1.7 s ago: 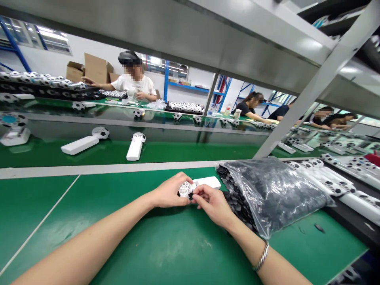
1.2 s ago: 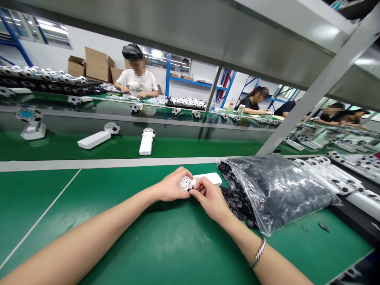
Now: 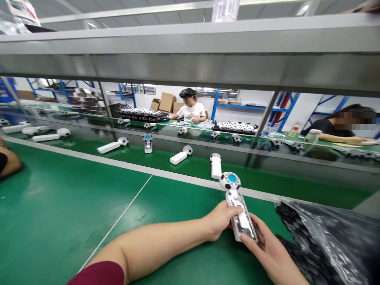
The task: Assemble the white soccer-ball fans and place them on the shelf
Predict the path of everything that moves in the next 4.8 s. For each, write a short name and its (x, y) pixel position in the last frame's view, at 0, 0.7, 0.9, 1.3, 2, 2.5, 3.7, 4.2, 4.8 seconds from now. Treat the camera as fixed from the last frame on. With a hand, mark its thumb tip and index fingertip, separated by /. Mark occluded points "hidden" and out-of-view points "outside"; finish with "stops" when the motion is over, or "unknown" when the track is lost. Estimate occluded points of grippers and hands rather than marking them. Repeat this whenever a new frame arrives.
white soccer-ball fan: (237, 207) (246, 213) (256, 215) (270, 205) (289, 203) (279, 206) (271, 204) (260, 196) (290, 180)
white soccer-ball fan: (181, 155) (181, 155) (181, 155) (206, 155) (221, 172) (234, 192) (233, 191) (208, 169) (229, 165)
white soccer-ball fan: (113, 146) (113, 146) (113, 146) (113, 146) (113, 146) (113, 146) (113, 146) (113, 146) (175, 149)
left hand: (243, 209)/(243, 208) (247, 224)/(246, 214) (248, 221)/(250, 215) (208, 162)/(200, 156) (215, 171)/(220, 174) (227, 200)/(229, 191) (227, 200)/(228, 193) (209, 177)/(208, 174) (183, 161)/(179, 152)
right hand: (242, 231)/(243, 213) (243, 230)/(240, 217) (246, 226)/(242, 217) (260, 216)/(251, 212) (270, 213)/(259, 205) (263, 214)/(255, 207) (263, 216)/(254, 209) (266, 205)/(255, 203) (227, 160)/(231, 155)

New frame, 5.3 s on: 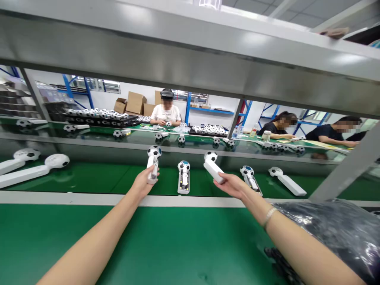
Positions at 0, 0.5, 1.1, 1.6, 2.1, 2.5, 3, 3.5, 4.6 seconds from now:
white soccer-ball fan: (153, 164) (189, 219) (206, 239) (206, 235) (183, 250) (192, 248) (201, 243) (195, 231) (245, 207)
white soccer-ball fan: (213, 167) (291, 270) (275, 257) (270, 253) (246, 253) (250, 253) (255, 252) (250, 242) (309, 218)
left hand: (157, 167)/(157, 168) (179, 205)/(184, 200) (187, 225)/(189, 210) (187, 222)/(189, 212) (190, 226)/(190, 217) (191, 229)/(192, 217) (191, 227)/(193, 217) (190, 219)/(192, 214) unknown
right hand: (218, 173)/(215, 173) (250, 255)/(240, 241) (246, 244)/(242, 231) (247, 241)/(237, 226) (244, 242)/(235, 227) (244, 242)/(235, 230) (246, 242)/(235, 230) (246, 238)/(235, 231) (247, 200)/(246, 194)

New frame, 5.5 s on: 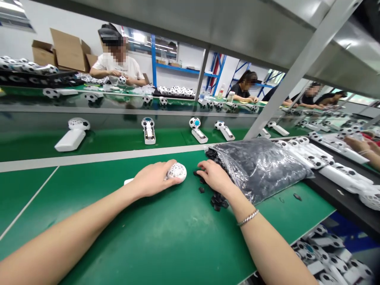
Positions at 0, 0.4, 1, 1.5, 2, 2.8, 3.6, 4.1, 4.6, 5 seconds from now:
white soccer-ball fan: (163, 176) (161, 177) (155, 177) (152, 176) (149, 177) (148, 177) (153, 178) (151, 172) stops
small black plastic patch: hidden hidden (184, 172) (186, 172) (175, 179) (175, 178) (176, 178) (168, 178) stops
small black plastic patch: hidden hidden hidden hidden hidden hidden (194, 172) (193, 173) (185, 171) (178, 180)
left hand: (181, 178)/(177, 164) (180, 184)/(177, 161) (181, 184)/(177, 165) (179, 181)/(173, 165) (178, 184)/(175, 156) (177, 180)/(174, 159) (167, 182)/(172, 166) (161, 175)/(177, 164) (163, 174)/(178, 165) (174, 194)/(177, 164)
right hand: (198, 173)/(197, 169) (196, 171)/(193, 171) (189, 174)/(181, 172) (188, 175)/(181, 170) (180, 178)/(178, 180) (179, 177)/(180, 178) (193, 174)/(194, 171) (192, 174)/(192, 173) (187, 172)/(182, 170) (182, 181)/(178, 180)

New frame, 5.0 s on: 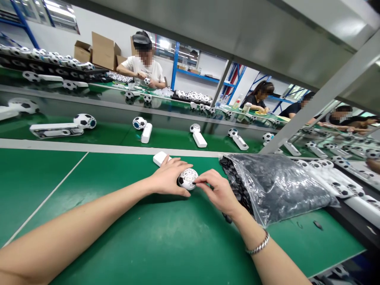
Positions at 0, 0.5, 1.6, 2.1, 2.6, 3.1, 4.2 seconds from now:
white soccer-ball fan: (177, 172) (178, 170) (185, 172) (186, 174) (187, 172) (188, 173) (195, 177)
small black plastic patch: hidden hidden hidden (200, 181) (190, 187) (190, 189) hidden
left hand: (188, 195)/(193, 166) (194, 189)/(194, 170) (193, 193)/(198, 179) (191, 192)/(198, 180) (191, 197)/(200, 177) (191, 196)/(201, 174) (191, 189)/(195, 173)
right hand: (198, 184)/(194, 183) (194, 183)/(193, 169) (220, 177)/(217, 179) (203, 181)/(200, 181) (192, 190)/(196, 189) (201, 181)/(204, 182) (208, 178)/(206, 177)

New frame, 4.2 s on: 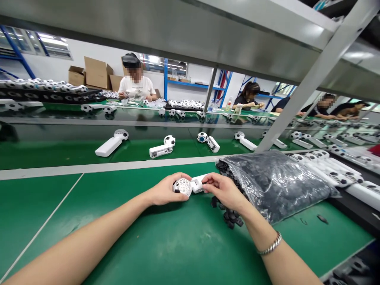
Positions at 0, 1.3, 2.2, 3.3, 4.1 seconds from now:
white soccer-ball fan: (191, 185) (196, 186) (194, 185) (154, 127) (162, 139)
white soccer-ball fan: (112, 143) (112, 143) (112, 143) (112, 143) (188, 135)
left hand: (188, 199)/(191, 181) (189, 199)/(193, 184) (190, 197)/(193, 184) (156, 132)/(151, 128) (191, 145)/(185, 142)
right hand: (204, 185)/(203, 184) (191, 194)/(192, 192) (190, 193)/(193, 192) (194, 191)/(192, 189) (195, 192)/(191, 190)

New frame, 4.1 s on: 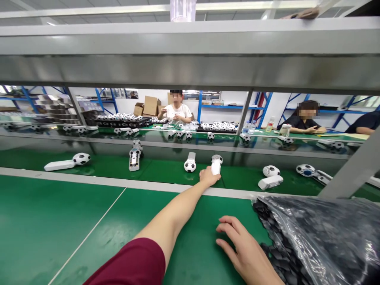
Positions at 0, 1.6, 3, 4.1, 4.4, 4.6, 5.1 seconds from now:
white soccer-ball fan: (216, 165) (236, 210) (231, 215) (231, 215) (233, 215) (234, 215) (219, 177)
white soccer-ball fan: (135, 158) hidden (200, 204) (202, 203) (202, 204) (200, 202) (184, 167)
right hand: (221, 239)/(216, 233) (232, 220)/(231, 212) (235, 221)/(228, 214) (234, 222)/(228, 213) (238, 217)/(228, 214) (242, 214)/(229, 213) (223, 176)/(220, 179)

